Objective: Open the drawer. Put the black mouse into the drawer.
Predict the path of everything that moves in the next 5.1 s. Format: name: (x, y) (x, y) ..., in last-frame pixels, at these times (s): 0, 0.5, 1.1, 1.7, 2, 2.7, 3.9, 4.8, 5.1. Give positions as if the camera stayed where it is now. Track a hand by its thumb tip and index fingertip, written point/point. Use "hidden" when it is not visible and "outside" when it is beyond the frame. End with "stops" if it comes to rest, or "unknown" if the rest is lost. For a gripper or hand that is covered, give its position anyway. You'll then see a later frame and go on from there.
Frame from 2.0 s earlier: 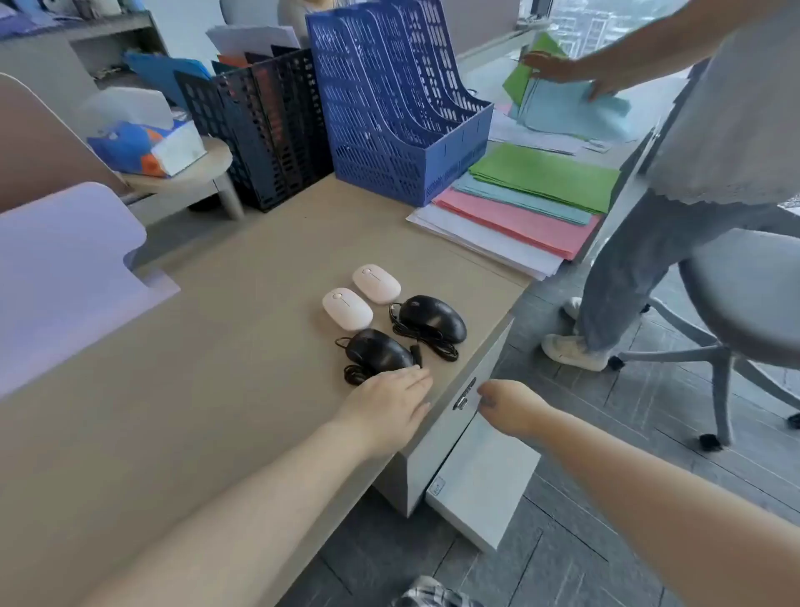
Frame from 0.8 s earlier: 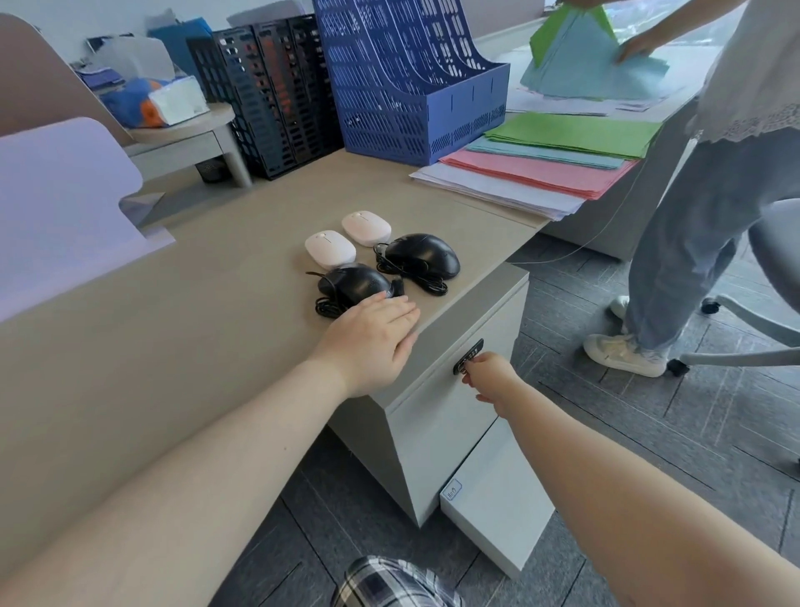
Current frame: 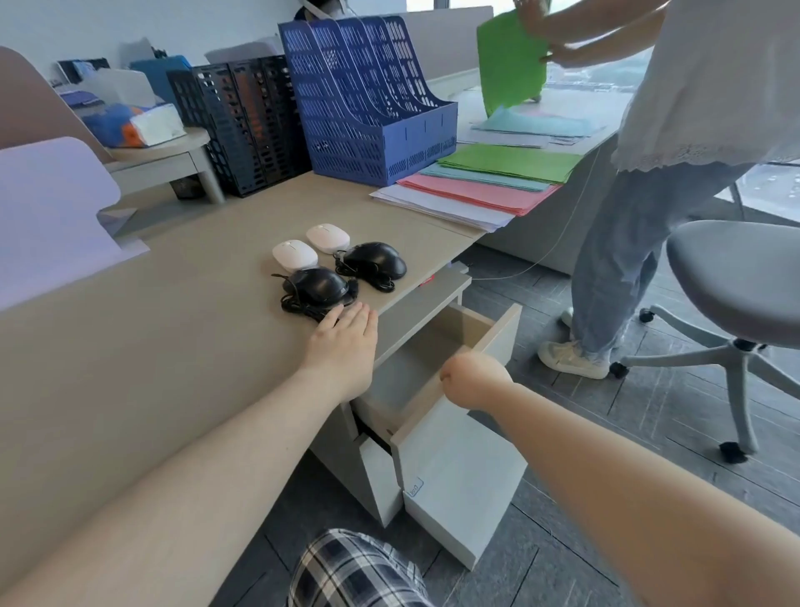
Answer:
light wooden drawer: (448, 394) (478, 422) (489, 430) stops
black wired mouse: (316, 287) (316, 287) (316, 287) (326, 289) (326, 286) (362, 296) (424, 389) (410, 387) (413, 386)
black wired mouse: (375, 262) (375, 262) (375, 262) (374, 262) (367, 260) (404, 278) (462, 374) (439, 366) (441, 364)
left hand: (367, 340)/(372, 297) (372, 342)/(373, 298) (368, 321)/(363, 303) (360, 312)/(317, 258) (346, 304)/(336, 267) (374, 322)/(367, 300) (441, 401)/(444, 384) (432, 395)/(435, 384) (436, 401)/(431, 366)
right hand: (456, 379)/(450, 389) (536, 420)/(543, 432) (486, 383)/(482, 387) (379, 269)/(392, 239) (359, 272)/(369, 229) (396, 294)/(405, 256) (463, 379)/(465, 358) (440, 378)/(442, 349) (445, 368)/(446, 347)

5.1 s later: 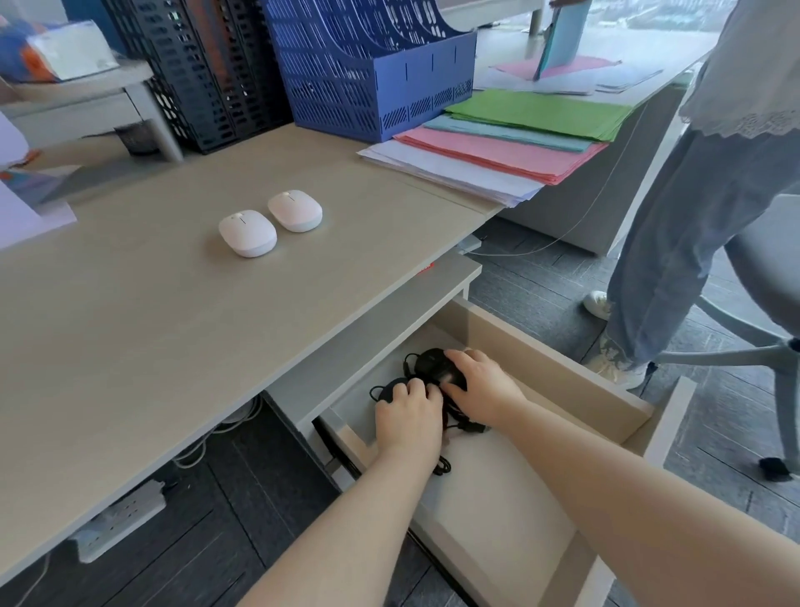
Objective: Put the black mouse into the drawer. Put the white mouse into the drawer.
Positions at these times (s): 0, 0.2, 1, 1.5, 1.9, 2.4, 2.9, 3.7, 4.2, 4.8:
black wired mouse: (402, 398) (421, 402) (414, 408) stops
white wireless mouse: (248, 233) (248, 233) (248, 233) (259, 230) (273, 249) (400, 334) (494, 462) (496, 466) (499, 466) (497, 474)
pinkish-white wireless mouse: (295, 210) (295, 210) (295, 210) (289, 206) (321, 220) (446, 294) (523, 413) (508, 419) (499, 417) (507, 422)
left hand: (428, 425)/(425, 380) (424, 399)/(423, 373) (286, 255)/(254, 232) (290, 234)/(247, 200) (313, 261)/(253, 212) (452, 344)/(373, 282) (531, 477)/(469, 412) (517, 477)/(465, 402) (544, 488)/(465, 405) (528, 457)/(460, 389)
right hand: (442, 382)/(446, 352) (449, 358)/(456, 358) (325, 246)/(338, 226) (280, 219)/(296, 189) (319, 233)/(343, 187) (445, 318)/(465, 279) (517, 429)/(532, 408) (513, 448)/(518, 407) (503, 456)/(504, 402) (508, 446)/(517, 397)

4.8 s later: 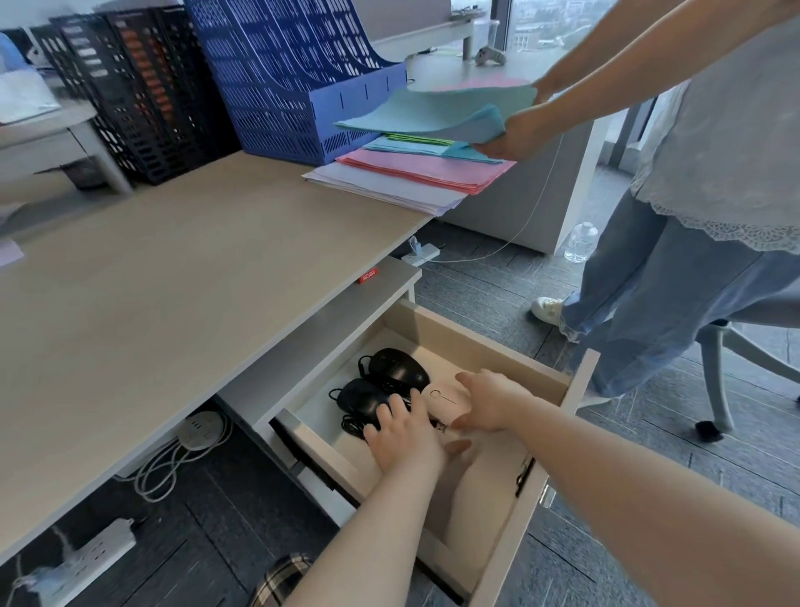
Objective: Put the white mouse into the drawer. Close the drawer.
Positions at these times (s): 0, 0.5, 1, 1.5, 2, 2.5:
light wooden drawer: (456, 447) (458, 447) (415, 417) (384, 390) (373, 372) (372, 369)
white wireless mouse: (441, 451) (422, 460) (422, 460) hidden hidden hidden
left hand: (470, 433)/(409, 381) (398, 337)/(377, 291) (321, 290)/(287, 266) (310, 274)/(292, 251) stops
right hand: (453, 427)/(461, 383) (538, 404)/(568, 361) (466, 356)/(494, 336) (412, 349)/(398, 347) (386, 345)/(381, 339) (382, 342)/(396, 325)

